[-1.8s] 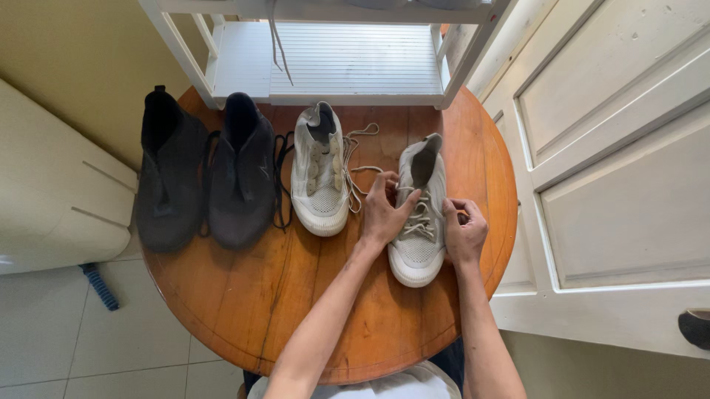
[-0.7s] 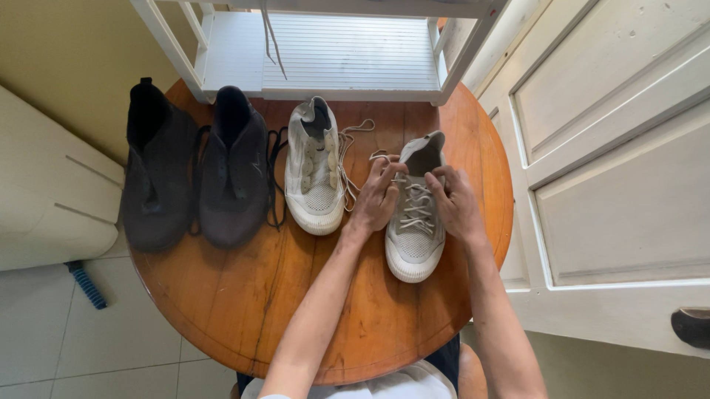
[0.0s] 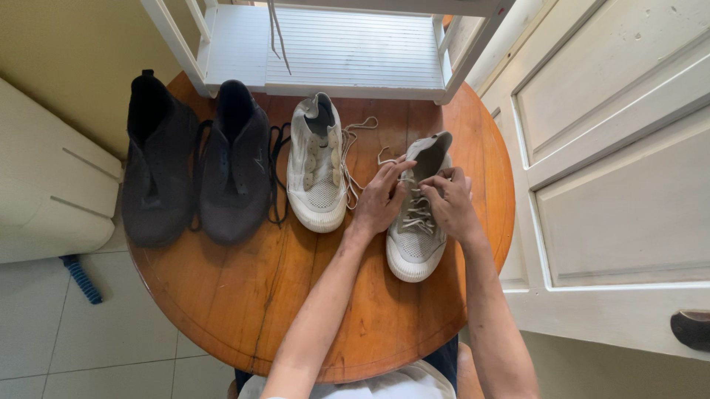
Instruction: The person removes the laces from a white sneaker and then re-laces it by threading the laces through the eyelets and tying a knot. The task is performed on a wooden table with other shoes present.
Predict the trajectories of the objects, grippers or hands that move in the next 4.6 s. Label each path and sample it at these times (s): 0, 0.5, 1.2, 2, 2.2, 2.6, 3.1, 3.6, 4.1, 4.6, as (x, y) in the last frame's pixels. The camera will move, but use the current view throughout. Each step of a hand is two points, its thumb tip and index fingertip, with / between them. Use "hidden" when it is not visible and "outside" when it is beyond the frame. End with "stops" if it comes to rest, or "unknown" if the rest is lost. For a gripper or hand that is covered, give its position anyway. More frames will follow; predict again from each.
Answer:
left hand: (401, 185)/(411, 159) (390, 177)/(392, 152) (395, 180)/(392, 167) (413, 203)/(415, 176) (413, 202)/(414, 175) stops
right hand: (424, 188)/(422, 186) (419, 194)/(421, 186) (430, 186)/(434, 184) (445, 183)/(449, 185) (439, 183)/(442, 183) (424, 189)/(428, 181) (432, 183)/(435, 183) (447, 180)/(450, 182) (426, 186)/(425, 177) (427, 184)/(427, 185)

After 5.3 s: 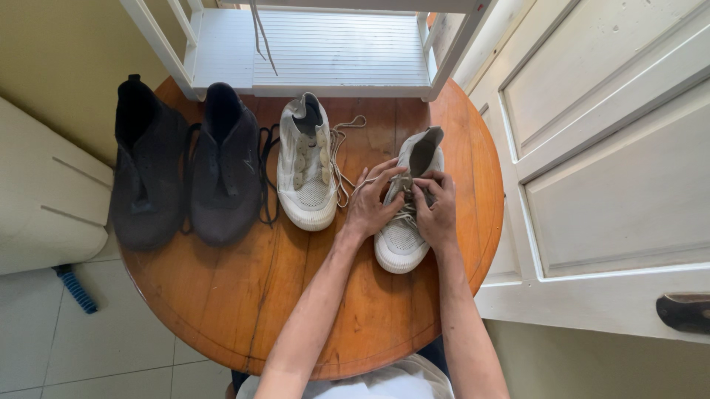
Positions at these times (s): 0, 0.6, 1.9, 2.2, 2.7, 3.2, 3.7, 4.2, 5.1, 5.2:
left hand: (402, 196)/(403, 167) (402, 199)/(405, 168) (402, 198)/(403, 160) (402, 197)/(401, 159) (401, 196)/(398, 156) (403, 197)/(390, 159) (401, 197)/(394, 162) (399, 196)/(393, 167) stops
right hand: (414, 189)/(413, 183) (456, 186)/(456, 184) (422, 185)/(436, 198) (416, 190)/(415, 170) (416, 183)/(417, 177) (421, 178)/(423, 178) (450, 171)/(450, 175) (414, 183)/(411, 170) stops

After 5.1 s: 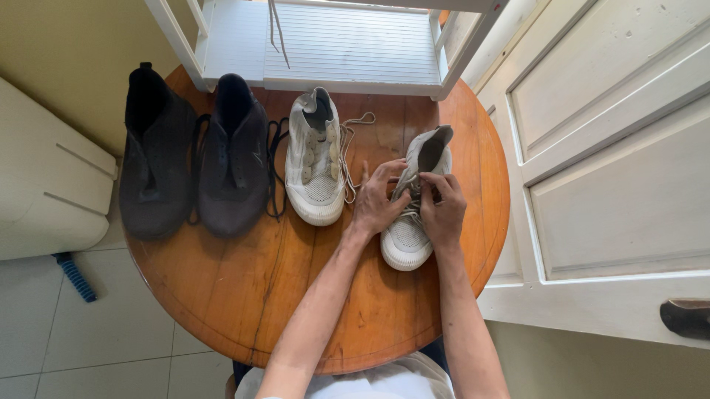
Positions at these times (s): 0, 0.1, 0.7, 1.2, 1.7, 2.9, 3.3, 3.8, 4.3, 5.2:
off-white shoelace: (414, 195) (414, 195) (423, 194) (425, 195) (413, 197) (414, 196) (423, 196) (441, 166) (413, 180) (415, 194)
left hand: (407, 195)/(404, 165) (408, 194)/(406, 165) (408, 195)/(406, 166) (408, 193)/(407, 169) (408, 193)/(397, 159) (407, 192)/(408, 167) (410, 193)/(410, 169) (409, 193)/(413, 173) (408, 196)/(417, 184) (410, 197)/(410, 182)
right hand: (425, 182)/(423, 174) (426, 184)/(421, 172) (458, 196)/(451, 165) (468, 190)/(471, 175) (419, 185)/(422, 171) (428, 185)/(421, 172) (478, 158)/(480, 149) (543, 78)/(550, 68) (409, 139)/(406, 99) (431, 200)/(430, 190)

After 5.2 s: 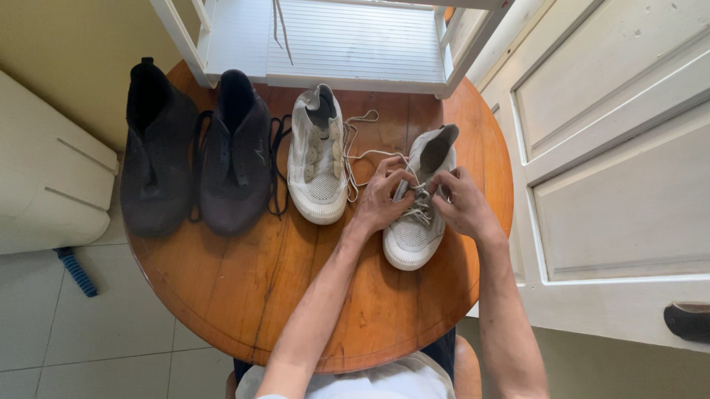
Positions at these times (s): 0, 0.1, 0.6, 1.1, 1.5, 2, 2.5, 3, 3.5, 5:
off-white shoelace: (417, 193) (418, 192) (418, 192) (419, 193) (427, 198) (425, 197) (423, 193) (428, 205) (427, 196) (427, 199)
left hand: (412, 195)/(412, 180) (412, 194)/(411, 181) (414, 184)/(408, 175) (398, 171)/(393, 173) (433, 183)/(430, 165) (430, 176)/(429, 171) (414, 163)/(417, 155) (435, 184)/(449, 172) (422, 178)/(426, 172) (434, 182)/(428, 178)
right hand: (433, 199)/(432, 189) (433, 200)/(434, 187) (437, 196)/(435, 177) (444, 196)/(444, 177) (442, 180)/(442, 179) (438, 187)/(435, 175) (438, 186)/(443, 177) stops

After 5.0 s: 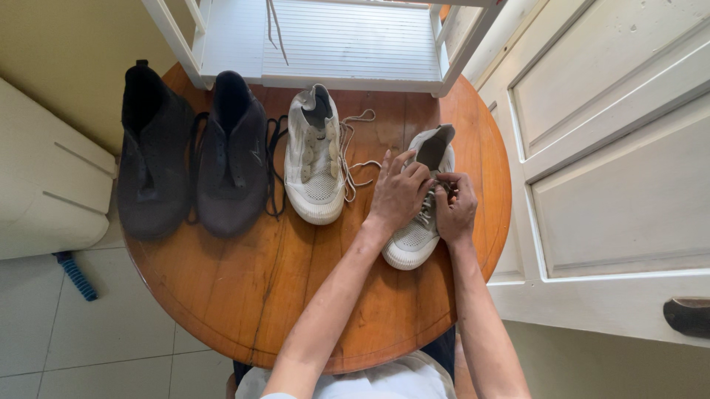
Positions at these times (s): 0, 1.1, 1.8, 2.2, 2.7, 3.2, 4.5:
off-white shoelace: (425, 198) (409, 193) (411, 195) (419, 193) (422, 195) (418, 199) (407, 195)
left hand: (431, 182)/(425, 178) (378, 161)/(379, 160) (367, 155)/(370, 154) (363, 139)/(369, 141) (411, 130)/(393, 89) (417, 190)/(407, 171) (400, 177)/(397, 176)
right hand: (440, 186)/(442, 178) (435, 182)/(438, 176) (438, 198)/(438, 205) (547, 184)/(537, 179) (496, 171)/(542, 143) (424, 190)/(422, 184) (410, 187)/(414, 177)

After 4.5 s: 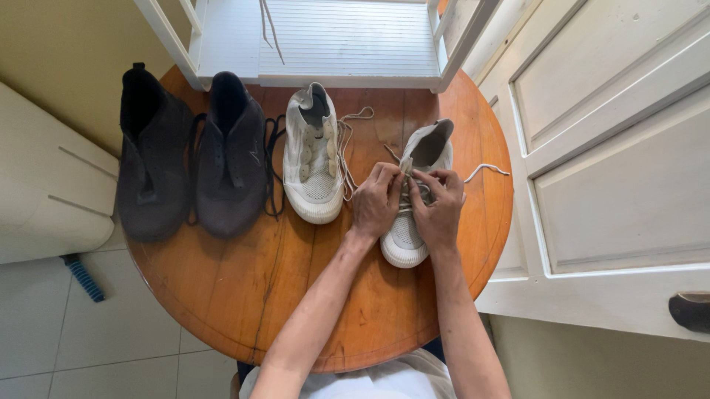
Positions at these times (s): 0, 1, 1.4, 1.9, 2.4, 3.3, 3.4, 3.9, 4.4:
right hand: (411, 185)/(415, 174) (436, 180)/(441, 182) (409, 181)/(416, 168) (411, 180)/(417, 178) (440, 182)/(445, 183) (413, 180)/(418, 177) (414, 182)/(420, 181) (444, 177)/(445, 185) (411, 181)/(418, 166)

